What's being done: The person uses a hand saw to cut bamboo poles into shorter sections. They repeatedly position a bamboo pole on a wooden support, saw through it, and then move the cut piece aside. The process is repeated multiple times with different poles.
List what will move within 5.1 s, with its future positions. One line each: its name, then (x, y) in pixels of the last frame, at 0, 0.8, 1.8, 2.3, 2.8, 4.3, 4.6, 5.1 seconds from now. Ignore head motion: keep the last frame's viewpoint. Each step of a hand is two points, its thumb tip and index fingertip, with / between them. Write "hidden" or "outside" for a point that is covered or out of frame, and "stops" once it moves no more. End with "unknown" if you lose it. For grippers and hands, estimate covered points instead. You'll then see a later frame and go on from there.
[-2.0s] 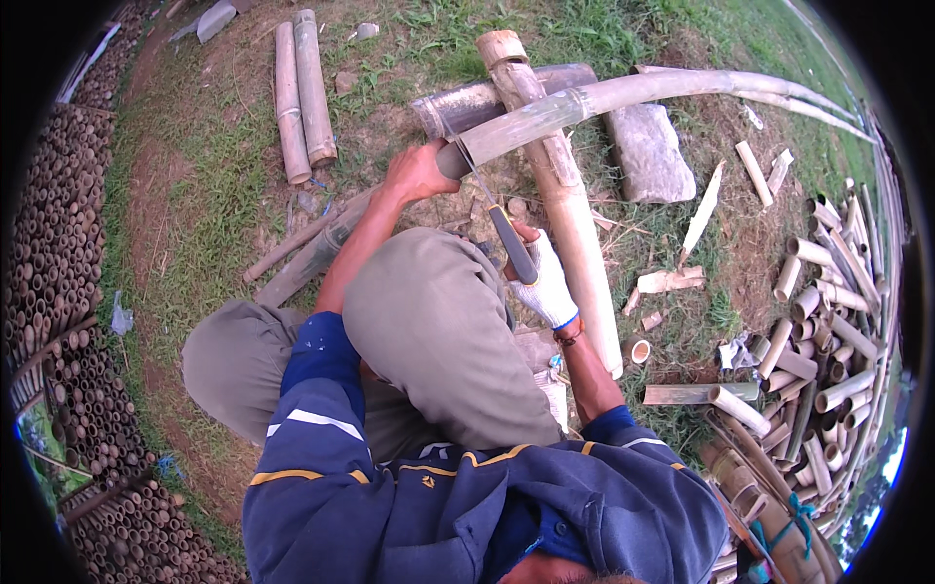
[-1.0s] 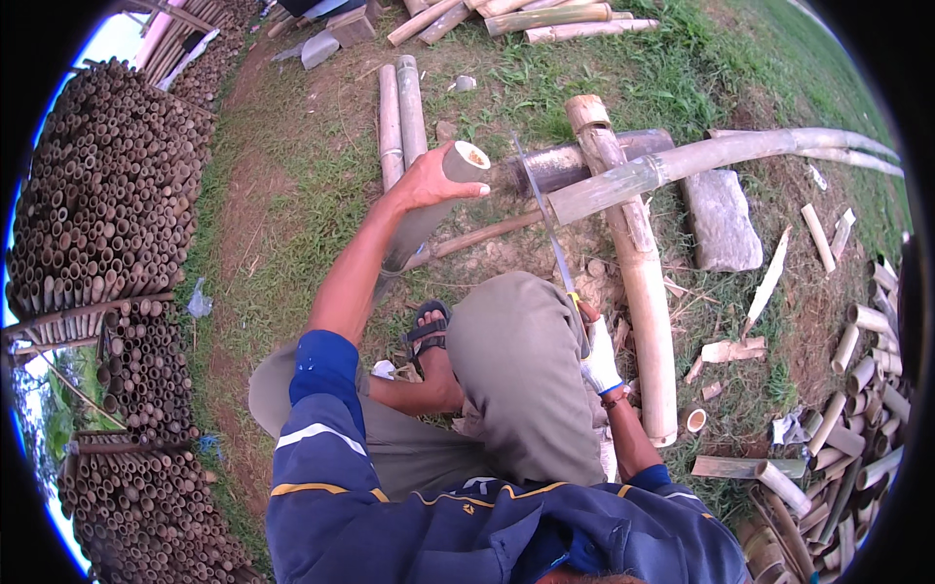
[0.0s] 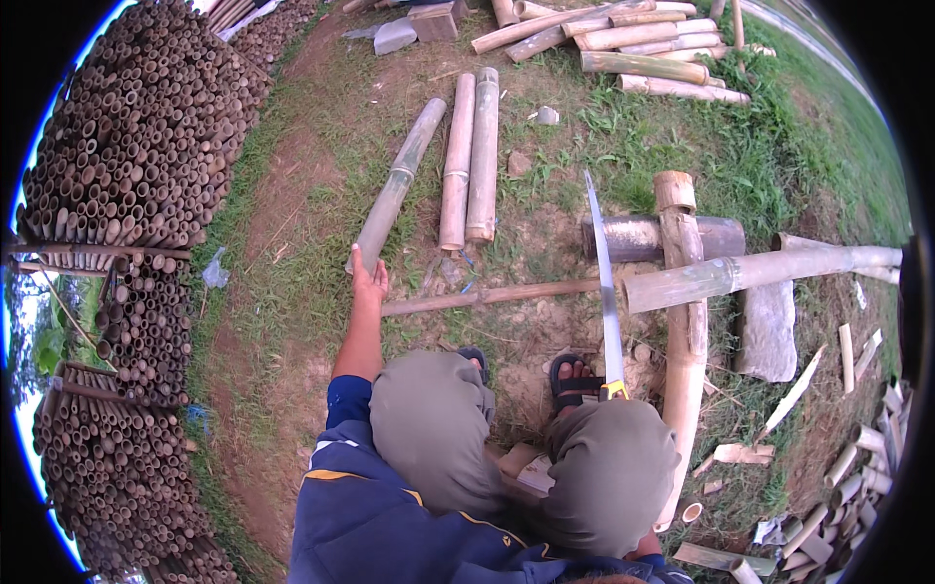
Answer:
hand saw with yellow and black handle: (608, 299) (597, 295) (786, 425) (765, 420) stops
short grey-green bamboo section: (397, 181) (412, 158) (432, 164) stops
long bamboo pole: (774, 266) (774, 266) (829, 266) (822, 282) (700, 256) (640, 278) (681, 275) (747, 271)
thin brown bamboo measuring stick: (489, 295) (489, 295) (489, 295) (489, 295) (489, 295) (493, 313) (479, 294) (517, 279)
left hand: (350, 244)/(362, 257) (421, 235)/(400, 240) (635, 310)/(628, 257) (550, 319)/(548, 280) (370, 324)/(370, 295) (451, 331)/(446, 306) (455, 310)/(443, 285) (476, 303)/(482, 270)
right hand: (621, 429)/(611, 423) (623, 421)/(611, 419) (713, 456)/(740, 442) (667, 399)/(695, 388) (666, 399)/(695, 386) (617, 326)/(590, 296) (609, 299)/(577, 273) (602, 279)/(597, 258)

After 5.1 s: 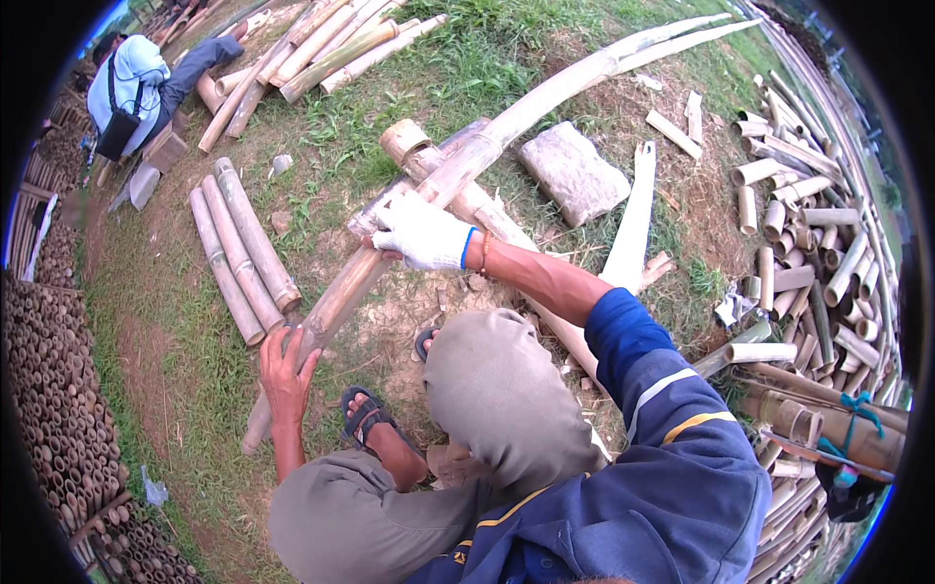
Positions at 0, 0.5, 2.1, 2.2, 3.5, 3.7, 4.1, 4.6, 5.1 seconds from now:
hand saw with yellow and black handle: (631, 234) (631, 234) (626, 256) (622, 254) (624, 243) (632, 248) (632, 246) (645, 247) (597, 255)
long bamboo pole: (479, 150) (482, 145) (448, 192) (445, 190) (451, 175) (462, 167) (493, 137) (496, 132) (481, 144)
thin brown bamboo measuring stick: (330, 312) (318, 320) (316, 348) (314, 347) (313, 335) (313, 328) (319, 315) (315, 311) (299, 342)
left hand: (314, 356)/(296, 328) (360, 304)/(341, 252) (421, 253)/(395, 225) (417, 255)/(392, 227) (406, 250)/(387, 223) (401, 252)/(379, 222) (404, 255)/(379, 217) (396, 256)/(373, 219) (391, 266)/(369, 225)
right hand: (382, 259)/(365, 247) (390, 256)/(367, 240) (609, 314)/(614, 308) (606, 313)/(611, 306) (594, 308)/(600, 300) (591, 313)/(592, 304) (598, 313)/(598, 309) (611, 308)/(618, 303) (581, 354)/(574, 329)

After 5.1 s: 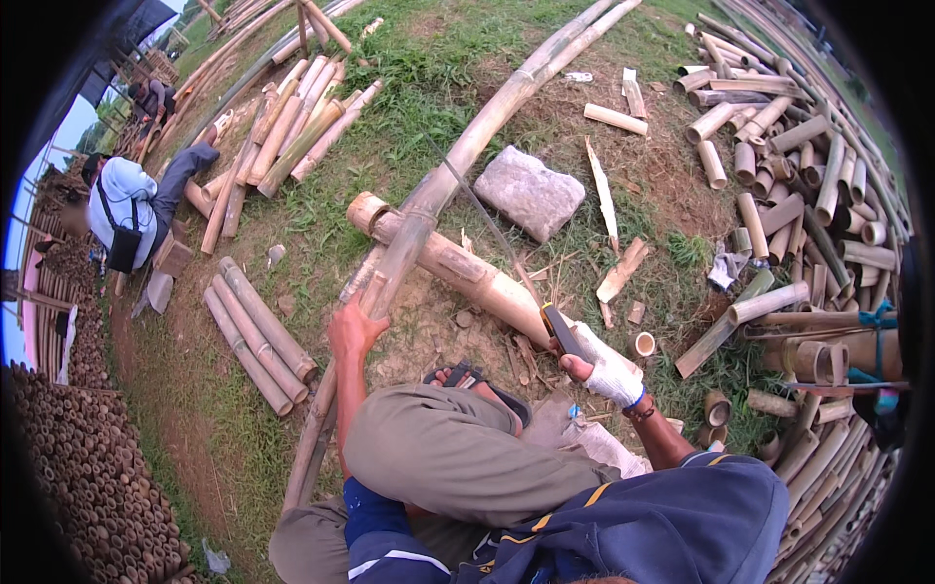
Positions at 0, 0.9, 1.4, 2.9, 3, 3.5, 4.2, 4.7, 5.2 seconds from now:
hand saw with yellow and black handle: (520, 270) (423, 313) (433, 327) (472, 350) (422, 318) (390, 292) (384, 304) (430, 325) (470, 348)
long bamboo pole: (435, 193) (414, 226) (409, 234) (413, 230) (413, 229) (408, 231) stops
thin brown bamboo measuring stick: (323, 403) (321, 410) (315, 417) (314, 414) (313, 413) (296, 410) hidden hidden hidden
left hand: (385, 322)/(359, 290) (390, 323)/(358, 300) (386, 327)/(357, 308) (386, 327)/(354, 306) (387, 323)/(354, 302) (385, 301)/(351, 288) (384, 323)/(365, 304) stops
right hand: (560, 363)/(555, 340) (495, 380)/(481, 350) (519, 385)/(505, 346) (522, 405)/(507, 364) (482, 373)/(467, 335) (458, 336)/(447, 303) (452, 342)/(431, 306) (501, 374)/(495, 343) (542, 402)/(534, 369)

